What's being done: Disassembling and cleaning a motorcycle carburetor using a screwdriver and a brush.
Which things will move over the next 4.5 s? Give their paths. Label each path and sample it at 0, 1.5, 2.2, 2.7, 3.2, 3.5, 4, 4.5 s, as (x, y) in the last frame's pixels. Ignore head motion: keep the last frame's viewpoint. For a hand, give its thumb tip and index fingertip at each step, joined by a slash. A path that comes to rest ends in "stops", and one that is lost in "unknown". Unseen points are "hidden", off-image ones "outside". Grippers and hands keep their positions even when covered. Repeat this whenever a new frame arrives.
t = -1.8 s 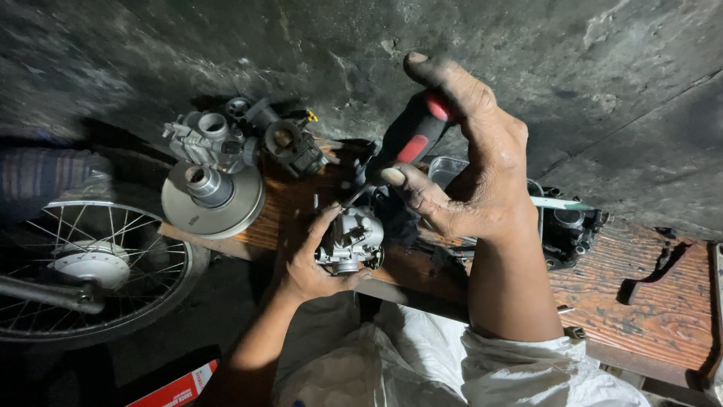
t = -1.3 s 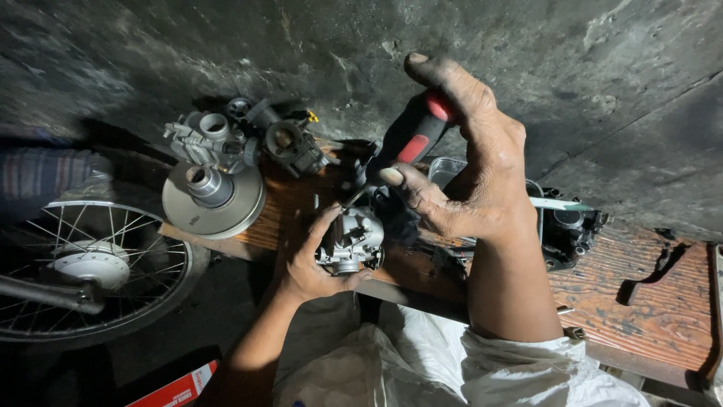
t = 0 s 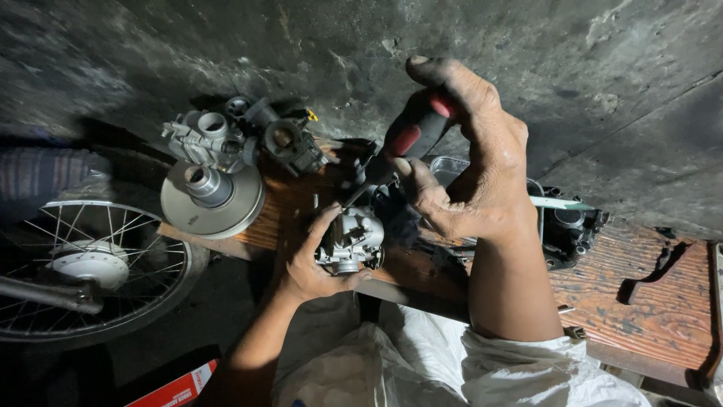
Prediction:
right hand: (410, 171)/(425, 70) (408, 169)/(426, 66) (399, 161)/(428, 66) (393, 166)/(428, 63) (395, 160)/(426, 66) (388, 160)/(425, 73) stops

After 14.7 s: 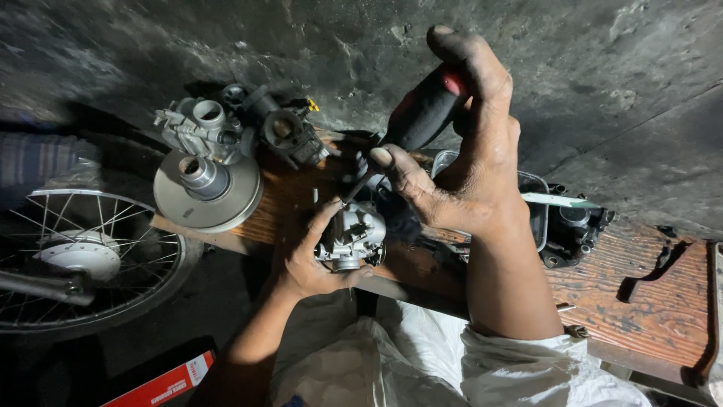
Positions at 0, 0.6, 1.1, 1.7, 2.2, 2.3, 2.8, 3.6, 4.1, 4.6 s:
right hand: (377, 148)/(454, 38) (375, 144)/(452, 39) (378, 144)/(453, 37) (375, 145)/(453, 36) (378, 144)/(457, 36) (380, 146)/(457, 37) (375, 143)/(462, 36) (379, 144)/(469, 33) (381, 145)/(470, 34) (376, 145)/(462, 38)

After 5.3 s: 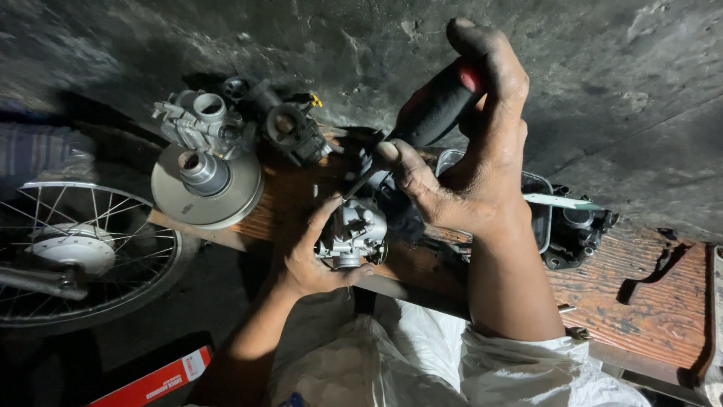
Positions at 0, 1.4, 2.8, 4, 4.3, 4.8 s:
right hand: (384, 142)/(474, 34) (380, 141)/(472, 36) (377, 143)/(471, 38) (391, 138)/(475, 38) (386, 147)/(473, 44) (418, 140)/(469, 39)

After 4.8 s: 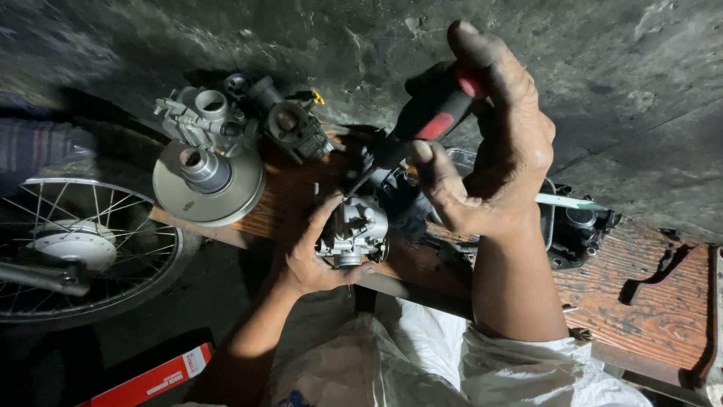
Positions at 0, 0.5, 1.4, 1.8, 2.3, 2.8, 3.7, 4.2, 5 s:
right hand: (420, 140)/(471, 39) (387, 140)/(464, 46) (439, 155)/(481, 25) (425, 143)/(472, 46) (399, 135)/(468, 51) (393, 142)/(468, 59) (400, 138)/(469, 54) (434, 156)/(476, 25) (437, 143)/(479, 29)

